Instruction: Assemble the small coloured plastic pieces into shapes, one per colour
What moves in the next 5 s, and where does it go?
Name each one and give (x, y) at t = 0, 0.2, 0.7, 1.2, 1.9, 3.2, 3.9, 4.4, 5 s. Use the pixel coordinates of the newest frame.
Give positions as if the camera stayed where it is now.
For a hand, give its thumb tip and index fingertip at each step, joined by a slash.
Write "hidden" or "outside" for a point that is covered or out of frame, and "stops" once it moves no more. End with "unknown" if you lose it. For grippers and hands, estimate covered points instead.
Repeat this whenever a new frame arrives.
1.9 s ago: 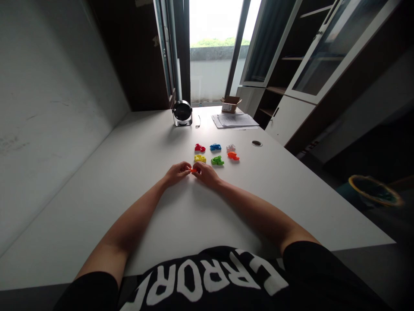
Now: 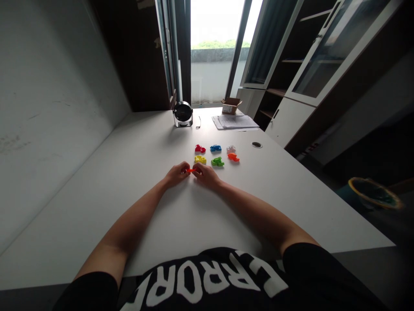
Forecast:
small orange plastic piece: (191, 171) (191, 171) (191, 172) (192, 170) (192, 170) (192, 169) (194, 168) (244, 151) (239, 153)
right hand: (194, 172)/(193, 171) (194, 172)/(194, 172) (194, 172)/(194, 170) (195, 171)/(196, 172) (195, 170)/(195, 171) (195, 170)/(196, 170) (196, 169)/(196, 169) (243, 153)/(244, 152) (239, 150)/(238, 152)

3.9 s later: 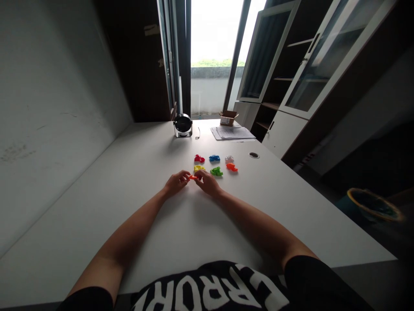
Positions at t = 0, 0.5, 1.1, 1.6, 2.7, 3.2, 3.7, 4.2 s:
small orange plastic piece: (193, 178) (242, 162) (237, 163) hidden hidden hidden hidden hidden
right hand: (195, 178)/(195, 178) (241, 163)/(241, 162) (237, 160)/(236, 162) (190, 193)/(186, 182) unknown

